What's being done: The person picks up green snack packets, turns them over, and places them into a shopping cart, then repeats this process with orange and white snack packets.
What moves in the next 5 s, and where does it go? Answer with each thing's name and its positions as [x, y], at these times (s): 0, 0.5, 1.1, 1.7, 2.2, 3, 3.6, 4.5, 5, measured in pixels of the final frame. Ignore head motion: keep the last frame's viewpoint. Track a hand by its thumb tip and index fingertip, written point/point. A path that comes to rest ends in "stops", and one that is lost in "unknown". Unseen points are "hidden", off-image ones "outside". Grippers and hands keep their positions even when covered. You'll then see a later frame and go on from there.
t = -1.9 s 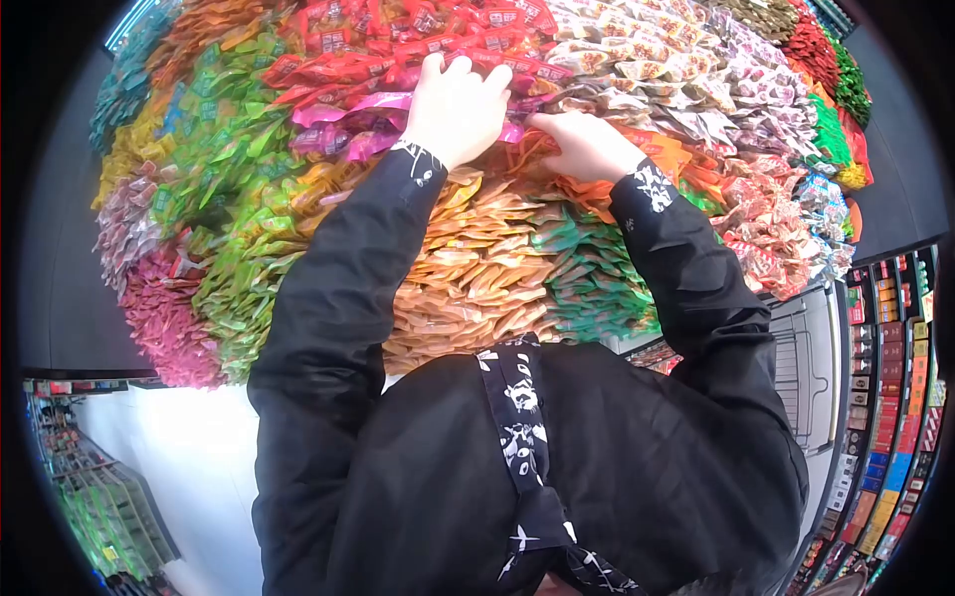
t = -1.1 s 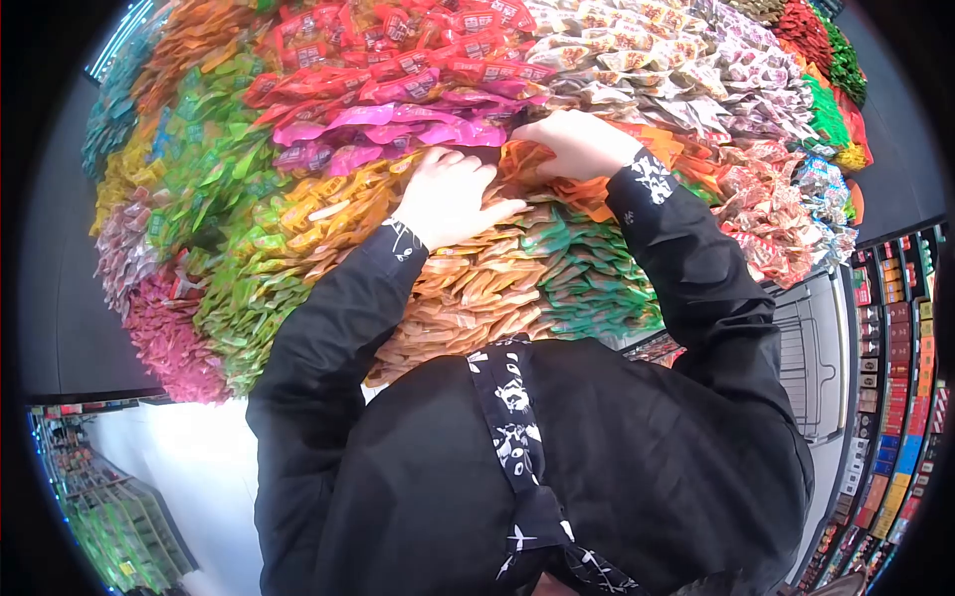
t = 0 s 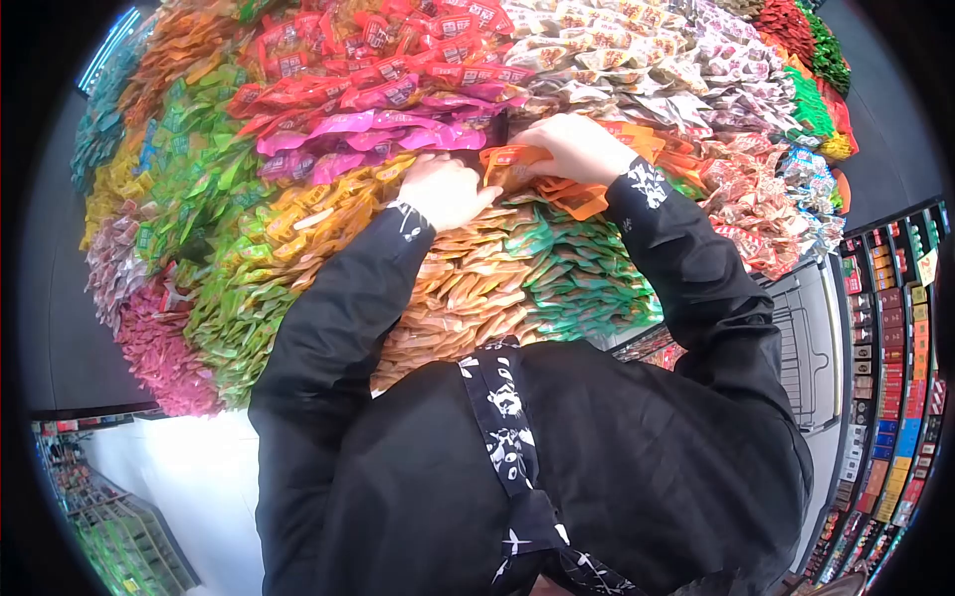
bunch of orange snack packets: [516, 164] [510, 156] [505, 155] [508, 180] [512, 182] [536, 181] [545, 185] [545, 177] [538, 154]
left hand: [493, 195]/[463, 189] [497, 189]/[462, 183] [497, 178]/[479, 163] [504, 203]/[493, 152] [512, 211]/[498, 151] [521, 222]/[520, 160] [516, 212]/[520, 165] [508, 223]/[513, 147] [564, 362]/[620, 318]
right hand: [526, 168]/[517, 140] [516, 161]/[514, 126] [529, 159]/[509, 112] [538, 185]/[517, 157] [538, 200]/[522, 158] [563, 168]/[563, 140] [570, 175]/[578, 156] [624, 254]/[630, 220] [717, 428]/[721, 411]

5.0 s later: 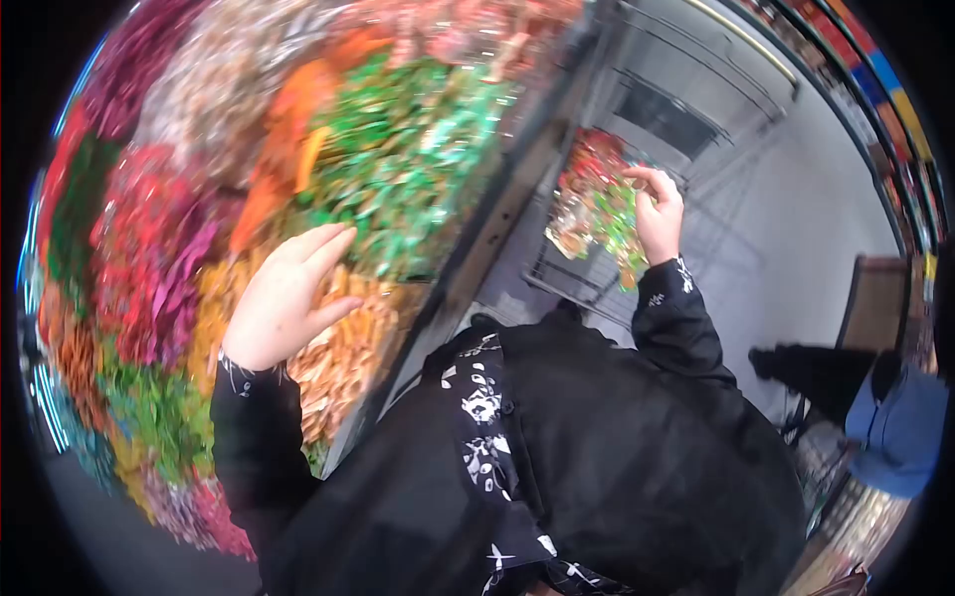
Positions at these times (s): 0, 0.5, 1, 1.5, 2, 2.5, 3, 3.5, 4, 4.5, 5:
wire shopping cart: [627, 186] [627, 186] [627, 186] [628, 208] [624, 238] [605, 255] [598, 269] stops
cream snack packet: hidden [544, 253] [544, 253] [544, 253] [544, 253] [544, 253] [544, 253] [544, 253] [544, 253] [533, 290] [524, 295]
left hand: [347, 302]/[350, 227] [607, 243]/[605, 223] [558, 250]/[566, 222] [569, 305]/[562, 280] [541, 314]/[548, 299] [516, 339]/[523, 329] [509, 359]/[510, 349] [535, 325]/[531, 318] [537, 276]/[533, 277] [548, 278]/[543, 272] [547, 285]/[544, 275]
right hand: [645, 193]/[629, 174] [723, 270]/[722, 257] [663, 281]/[686, 260] [616, 328]/[624, 314] [618, 354]/[624, 340] [600, 377]/[600, 369] [576, 393]/[580, 388] [570, 365]/[576, 365] [584, 320]/[588, 314] [576, 301]/[576, 296] [576, 295]/[585, 289]

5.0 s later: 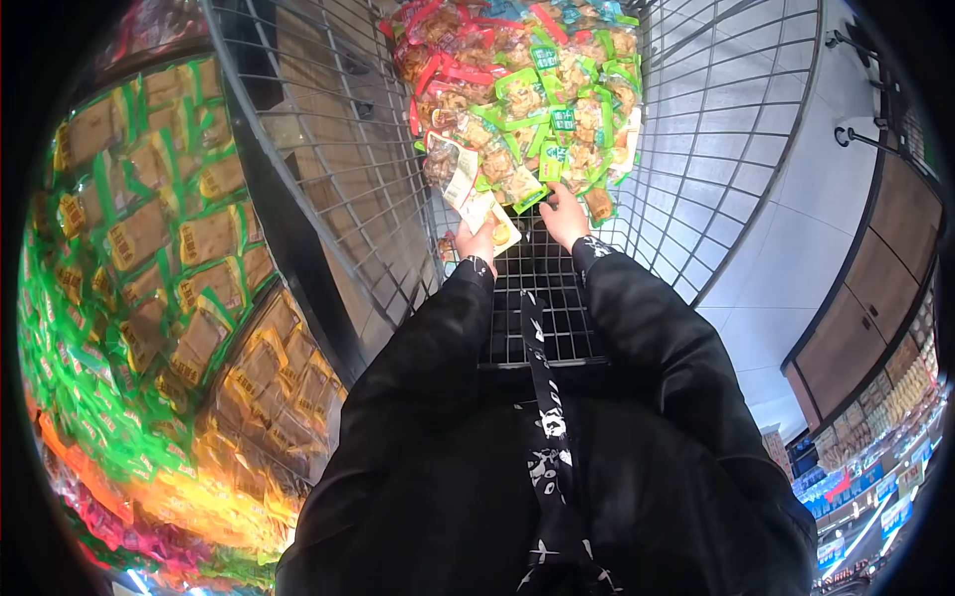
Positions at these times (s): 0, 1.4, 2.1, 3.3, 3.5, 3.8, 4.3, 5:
cream snack packet: [492, 225] [508, 238] [502, 238] [496, 231] hidden hidden hidden hidden
cream snack packet: [627, 143] [627, 143] [631, 124] [543, 191] [535, 214] [521, 254] hidden hidden
large light green snack packet: [555, 161] [556, 172] [515, 209] [502, 202] [500, 207] [501, 216] [464, 340] [477, 291]
small green snack packet: [522, 189] [512, 207] [498, 196] hidden hidden [480, 234] hidden hidden
left hand: [491, 215]/[480, 202] [519, 221]/[511, 204] [516, 209]/[512, 196] [507, 206]/[505, 191] [512, 215]/[509, 200] [527, 241]/[517, 215] [468, 363]/[452, 342] [460, 322]/[454, 291]
right hand: [542, 202]/[551, 185] [534, 185]/[579, 165] [624, 135]/[646, 114] [552, 208]/[554, 186] [551, 230]/[553, 208] [541, 272]/[546, 250] [602, 358]/[615, 338] [598, 347]/[622, 332]

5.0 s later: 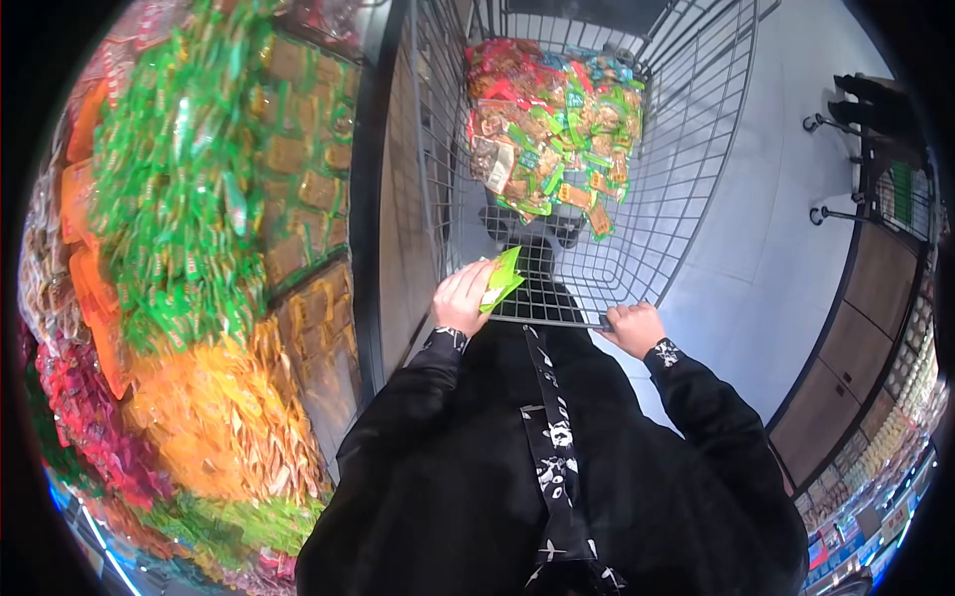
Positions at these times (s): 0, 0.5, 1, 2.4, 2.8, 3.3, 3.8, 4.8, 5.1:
wire shopping cart: [555, 156] [562, 116] [601, 49] outside hidden hidden hidden hidden hidden
large light green snack packet: [501, 279] [515, 256] [539, 160] outside outside outside hidden hidden hidden
left hand: [488, 295]/[490, 263] [507, 275]/[505, 242] [539, 178]/[532, 148] outside outside outside unknown
right hand: [599, 334]/[620, 322] [608, 315]/[622, 304] [633, 240]/[649, 233] [627, 42]/[633, 42] outside outside unknown

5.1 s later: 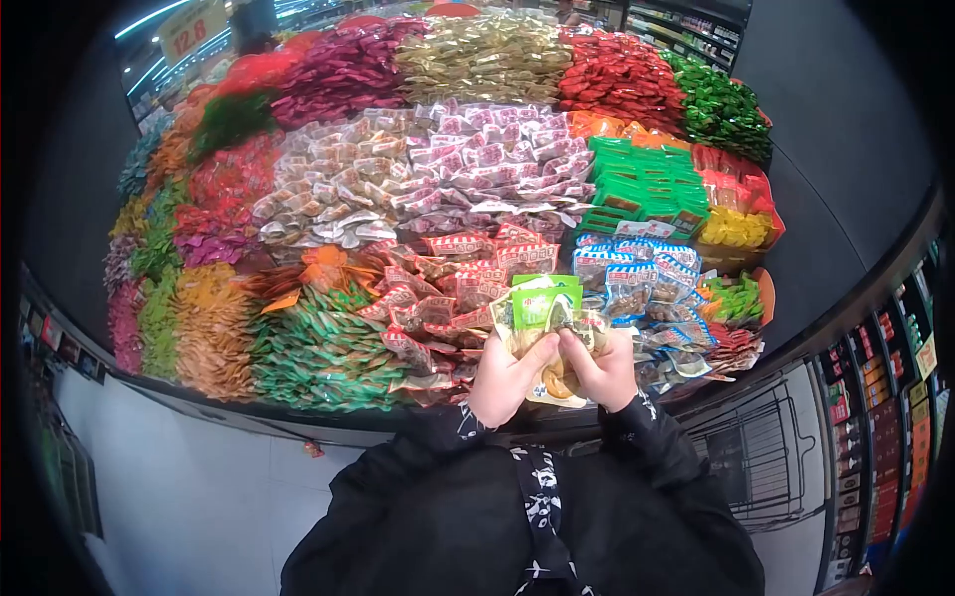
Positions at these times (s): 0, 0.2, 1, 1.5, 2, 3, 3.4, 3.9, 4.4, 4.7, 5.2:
cream snack packet: [506, 320] [476, 301] [397, 177] hidden hidden [408, 132] [417, 134] [423, 139] [412, 142] [428, 141] [458, 202]
cream snack packet: [564, 358] [538, 348] [465, 202] [486, 157] [492, 161] [512, 16] [517, 20] [517, 31] hidden hidden hidden
large light green snack packet: [543, 316] [515, 297] [420, 194] [448, 149] [466, 142] [437, 143] [449, 147] [454, 151] [445, 153] [464, 146] [494, 203]
left hand: [551, 337]/[554, 316] [525, 321]/[526, 298] [449, 201]/[453, 174] [475, 157]/[480, 137] [484, 153]/[485, 129] [441, 137]/[444, 132] [452, 139]/[456, 133] [458, 145]/[461, 137] [450, 145]/[455, 139] [467, 143]/[474, 138] [475, 185]/[501, 182]
right hand: [563, 336]/[562, 347] [535, 319]/[530, 322] [455, 159]/[451, 184] [483, 111]/[484, 137] [490, 121]/[492, 136] [511, 2]/outside [515, 10]/[507, 3] [517, 31]/[509, 25] [521, 17]/[520, 2] [478, 138]/[481, 97] [496, 223]/[517, 151]

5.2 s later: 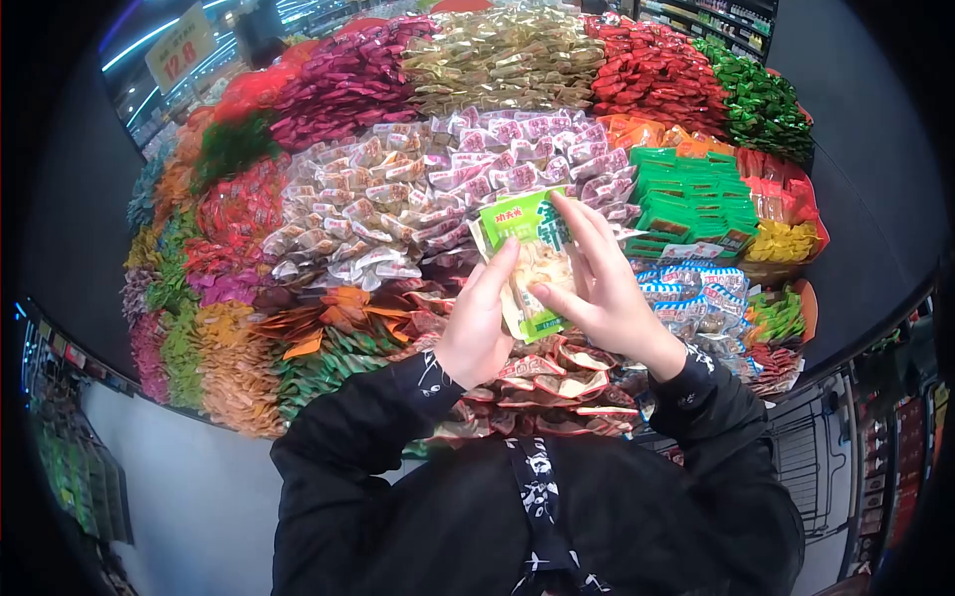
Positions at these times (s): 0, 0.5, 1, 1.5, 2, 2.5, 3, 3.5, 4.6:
cream snack packet: [489, 261] [477, 308] [501, 347] [515, 380] [590, 391] [733, 421] [744, 411] [735, 394] [737, 394]
large light green snack packet: [534, 264] [534, 299] [565, 349] [568, 394] [635, 406] [737, 452] [759, 414] [748, 394] [749, 396]
small green snack packet: hidden hidden hidden hidden hidden [761, 433] [818, 338] [785, 314] [771, 326]
left hand: [510, 242]/[540, 231] [510, 314]/[517, 285] [539, 371]/[538, 337] [547, 419]/[551, 380] [616, 431]/[621, 393] [736, 447]/[739, 424] [755, 424]/[755, 403] [746, 398]/[742, 385] [745, 399]/[745, 389]
right hand: [537, 291]/[560, 197] [548, 313]/[542, 287] [570, 357]/[573, 342] [583, 403]/[570, 382] [637, 426]/[631, 411] [777, 435]/[777, 424] [833, 344]/[831, 330] [796, 304]/[792, 292] [779, 325]/[771, 317]

